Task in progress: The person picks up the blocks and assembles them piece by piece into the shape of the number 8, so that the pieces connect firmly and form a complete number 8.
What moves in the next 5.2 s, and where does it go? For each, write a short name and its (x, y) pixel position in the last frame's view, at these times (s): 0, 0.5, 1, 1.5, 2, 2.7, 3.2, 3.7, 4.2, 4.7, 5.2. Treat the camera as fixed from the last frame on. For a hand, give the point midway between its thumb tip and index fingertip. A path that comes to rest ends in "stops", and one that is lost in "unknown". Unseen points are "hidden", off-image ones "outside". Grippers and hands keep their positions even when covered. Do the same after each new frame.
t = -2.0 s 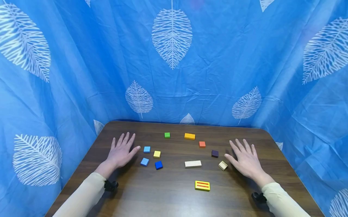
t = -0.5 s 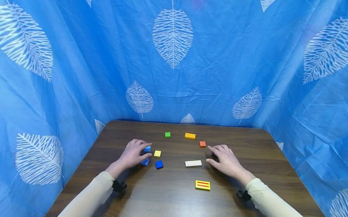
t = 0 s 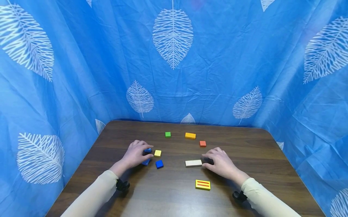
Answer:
small yellow square block: (158, 153) (158, 153) (158, 153) (158, 153) (158, 153) (160, 152) (165, 151) (171, 151) (174, 151) stops
long pale wooden block: (194, 163) (194, 163) (194, 163) (193, 163) (193, 162) (188, 158) stops
left hand: (154, 152) (155, 154) (155, 154) (156, 154) (156, 154) (159, 153) (164, 153) (170, 152) (173, 152) stops
right hand: (204, 161) (202, 165) (201, 164) (201, 164) (201, 164) (195, 160) stops

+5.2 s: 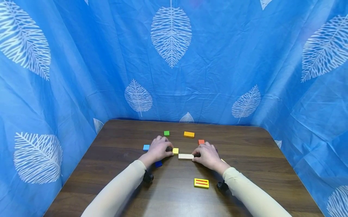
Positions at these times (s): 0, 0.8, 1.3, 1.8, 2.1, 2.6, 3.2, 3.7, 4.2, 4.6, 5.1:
left hand: (174, 152) (175, 153) (175, 153) (175, 153) (172, 149) (161, 146) (154, 152) (156, 162) (157, 165) stops

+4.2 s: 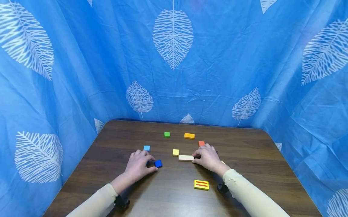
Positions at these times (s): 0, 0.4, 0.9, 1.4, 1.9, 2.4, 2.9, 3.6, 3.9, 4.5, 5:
dark blue square block: (158, 164) (158, 164) (158, 164) (159, 164) (160, 162) (167, 160) (172, 160) (174, 162) stops
left hand: (157, 166) (156, 167) (156, 166) (156, 166) (158, 164) (165, 161) (171, 162) (173, 163) stops

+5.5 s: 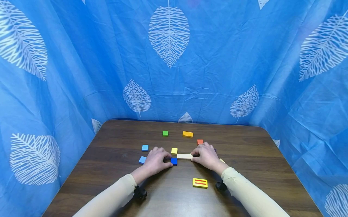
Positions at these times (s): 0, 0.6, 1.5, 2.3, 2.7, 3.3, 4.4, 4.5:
right hand: (192, 159) (192, 159) (192, 159) (192, 159) (195, 155) (209, 144) (217, 152) (216, 152)

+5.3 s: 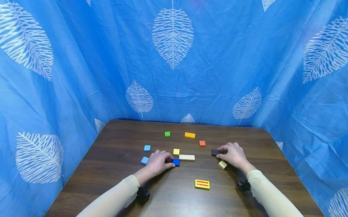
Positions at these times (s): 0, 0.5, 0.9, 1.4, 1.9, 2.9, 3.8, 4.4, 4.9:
dark purple square block: (215, 153) (215, 152) (214, 152) (214, 152) (209, 151) (198, 152) stops
right hand: (219, 154) (219, 153) (219, 153) (218, 153) (213, 152) (202, 154) stops

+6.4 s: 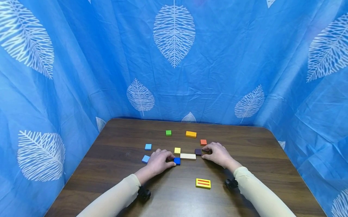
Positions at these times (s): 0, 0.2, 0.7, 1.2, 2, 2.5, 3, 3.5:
right hand: (204, 154) (204, 155) (208, 152) (220, 153) (227, 167) stops

